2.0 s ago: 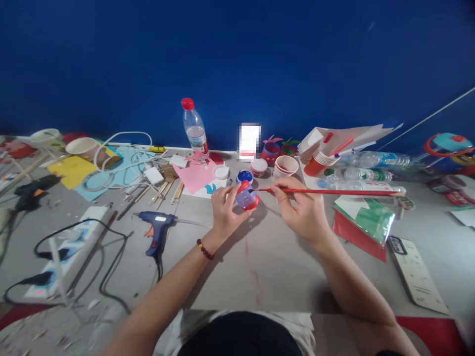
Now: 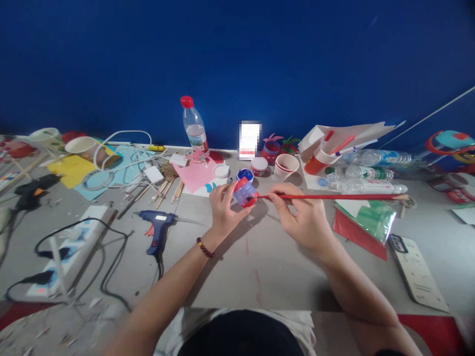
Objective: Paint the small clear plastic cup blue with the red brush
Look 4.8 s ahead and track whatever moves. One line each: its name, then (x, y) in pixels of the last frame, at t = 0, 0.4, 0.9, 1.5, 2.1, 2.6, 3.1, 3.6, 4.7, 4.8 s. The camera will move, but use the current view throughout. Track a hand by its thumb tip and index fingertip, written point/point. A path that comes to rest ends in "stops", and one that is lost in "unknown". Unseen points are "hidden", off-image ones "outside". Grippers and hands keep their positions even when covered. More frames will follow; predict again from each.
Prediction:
long red paintbrush: (327, 197) (326, 183) (346, 197) (351, 216) (340, 209) (335, 205) (342, 184) (342, 193) (354, 159) (355, 159)
right hand: (275, 196)/(268, 201) (284, 186)/(279, 190) (285, 190)/(279, 192) (278, 199)/(271, 201) (275, 201)/(268, 203) (274, 199)/(269, 202) (283, 188)/(279, 192) (278, 196)/(274, 200) (314, 160)/(319, 158) (316, 159)/(322, 157)

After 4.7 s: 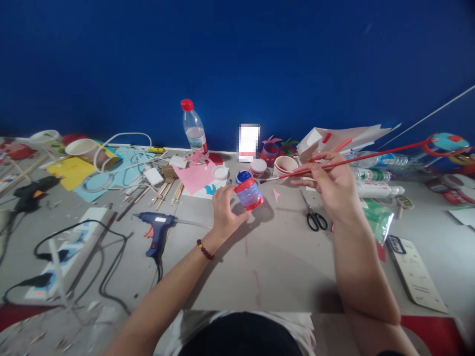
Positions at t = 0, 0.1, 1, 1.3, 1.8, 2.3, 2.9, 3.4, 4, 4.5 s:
small clear plastic cup with red rims: (249, 195) (250, 195) (250, 194) (249, 194) (251, 197) (252, 198) (253, 198) (252, 198) (254, 201) (257, 204)
long red paintbrush: (349, 161) (350, 161) (342, 159) (352, 168) (357, 155) (277, 144) stops
left hand: (248, 205)/(237, 187) (249, 206)/(239, 188) (248, 205)/(238, 188) (251, 204)/(239, 187) (252, 207)/(241, 188) (252, 210)/(243, 190) (254, 210)/(244, 190) (253, 209)/(244, 189) (255, 211)/(247, 190) (260, 218)/(254, 193)
right hand: (311, 162)/(316, 160) (313, 162)/(319, 159) (303, 167)/(305, 163) (292, 178)/(292, 174) (294, 166)/(294, 162) (260, 156)/(259, 154) (260, 159)/(259, 159) (259, 161)/(257, 160) (261, 161)/(259, 161) (260, 158)/(259, 163)

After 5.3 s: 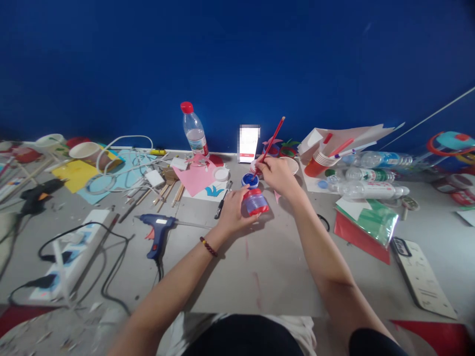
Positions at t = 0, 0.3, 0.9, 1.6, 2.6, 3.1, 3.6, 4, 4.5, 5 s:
long red paintbrush: (269, 147) (269, 147) (268, 148) (271, 146) (275, 146) (273, 147) (272, 149) (274, 148) (299, 140) (299, 149)
left hand: (259, 214)/(251, 188) (260, 215)/(253, 189) (259, 215)/(252, 190) (258, 216)/(253, 191) (258, 215)/(252, 189) (258, 216)/(253, 191) (258, 216)/(252, 190) (258, 215)/(252, 191) (258, 216)/(250, 191) (255, 214)/(238, 191)
right hand: (259, 162)/(258, 171) (259, 161)/(256, 170) (258, 163)/(256, 171) (259, 163)/(257, 171) (260, 162)/(258, 170) (260, 162)/(258, 170) (260, 162)/(258, 171) (261, 162)/(259, 170) (272, 146)/(275, 155) (287, 146)/(287, 157)

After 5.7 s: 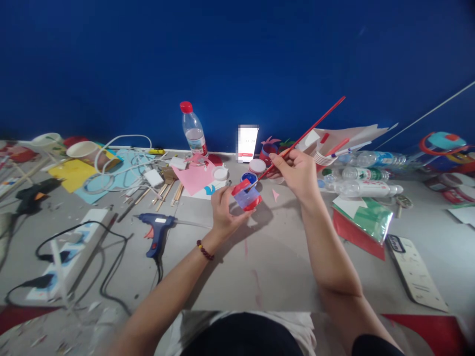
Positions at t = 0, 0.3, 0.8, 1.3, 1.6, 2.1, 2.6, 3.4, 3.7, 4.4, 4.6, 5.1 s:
small clear plastic cup with red rims: (246, 196) (245, 196) (245, 195) (242, 193) (242, 194) (243, 191) (242, 191) stops
long red paintbrush: (296, 143) (297, 143) (304, 142) (304, 142) (302, 143) (302, 144) (303, 143) (299, 144) (302, 143) (304, 142) (306, 142) (313, 139)
left hand: (254, 209)/(235, 187) (253, 209)/(234, 187) (252, 209)/(233, 185) (250, 207)/(231, 185) (250, 207)/(231, 185) (249, 204)/(231, 184) (247, 203)/(229, 183) stops
right hand: (268, 154)/(275, 162) (271, 153)/(277, 162) (272, 153)/(278, 161) (270, 153)/(276, 163) (271, 152)/(278, 161) (272, 153)/(279, 161) (270, 153)/(277, 162) (266, 157)/(272, 165) (269, 155)/(275, 163) (268, 156)/(276, 165) (270, 156)/(278, 165) (267, 162)/(271, 173)

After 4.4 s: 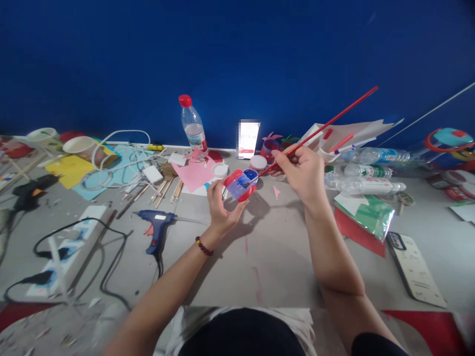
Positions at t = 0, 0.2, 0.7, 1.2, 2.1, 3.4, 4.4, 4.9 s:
small clear plastic cup with red rims: (239, 186) (239, 186) (239, 188) (238, 188) (245, 186) (254, 184) stops
long red paintbrush: (310, 136) (312, 136) (321, 132) (306, 143) (376, 118) (324, 132) (337, 128) (352, 124)
left hand: (247, 200)/(227, 179) (247, 200)/(227, 180) (247, 201)/(227, 179) (246, 200)/(227, 178) (249, 199)/(233, 178) (257, 197)/(242, 174) (257, 198)/(241, 175) (255, 199)/(240, 178)
right hand: (271, 151)/(280, 161) (272, 151)/(281, 161) (269, 158)/(274, 170) (253, 173)/(256, 185) (323, 134)/(323, 139) (304, 143)/(305, 147) (310, 139)/(310, 146) (320, 134)/(322, 146)

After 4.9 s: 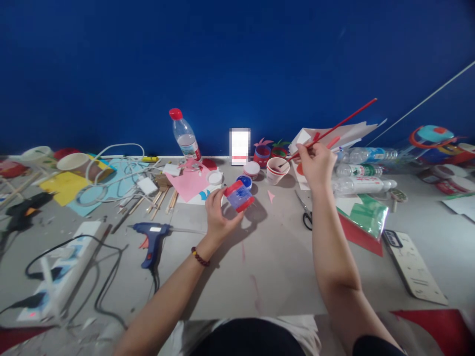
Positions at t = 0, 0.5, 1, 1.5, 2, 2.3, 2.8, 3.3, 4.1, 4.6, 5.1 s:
small clear plastic cup with red rims: (239, 196) (236, 195) (234, 195) (233, 196) (232, 196) (232, 197) (231, 197) stops
long red paintbrush: (326, 133) (342, 139) (308, 144) (279, 150) (285, 146) (288, 144) (279, 150) (287, 146) (276, 152) stops
right hand: (298, 143)/(302, 154) (321, 132)/(319, 145) (296, 136)/(295, 150) (255, 157)/(260, 164) (258, 155)/(264, 163) (258, 157)/(263, 164) (238, 172)/(244, 182) (254, 160)/(260, 169) (242, 167)/(248, 178) stops

